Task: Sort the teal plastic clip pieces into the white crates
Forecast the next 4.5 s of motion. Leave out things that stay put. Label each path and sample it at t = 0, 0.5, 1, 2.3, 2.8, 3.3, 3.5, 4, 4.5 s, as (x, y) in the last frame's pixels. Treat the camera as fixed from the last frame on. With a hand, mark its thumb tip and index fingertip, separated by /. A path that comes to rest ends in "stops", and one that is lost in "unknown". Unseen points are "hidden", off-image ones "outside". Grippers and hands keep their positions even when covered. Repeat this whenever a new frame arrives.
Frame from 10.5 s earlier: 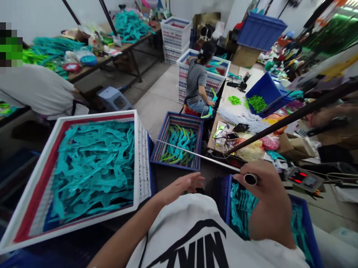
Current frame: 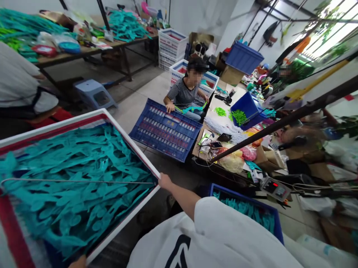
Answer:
white crate of teal plastic pieces: (70, 186) (88, 187) (80, 204) outside outside (109, 225) (110, 216) (120, 218) (134, 204)
right hand: (160, 181)/(158, 178) (152, 204)/(151, 197) (155, 196)/(154, 194) unknown

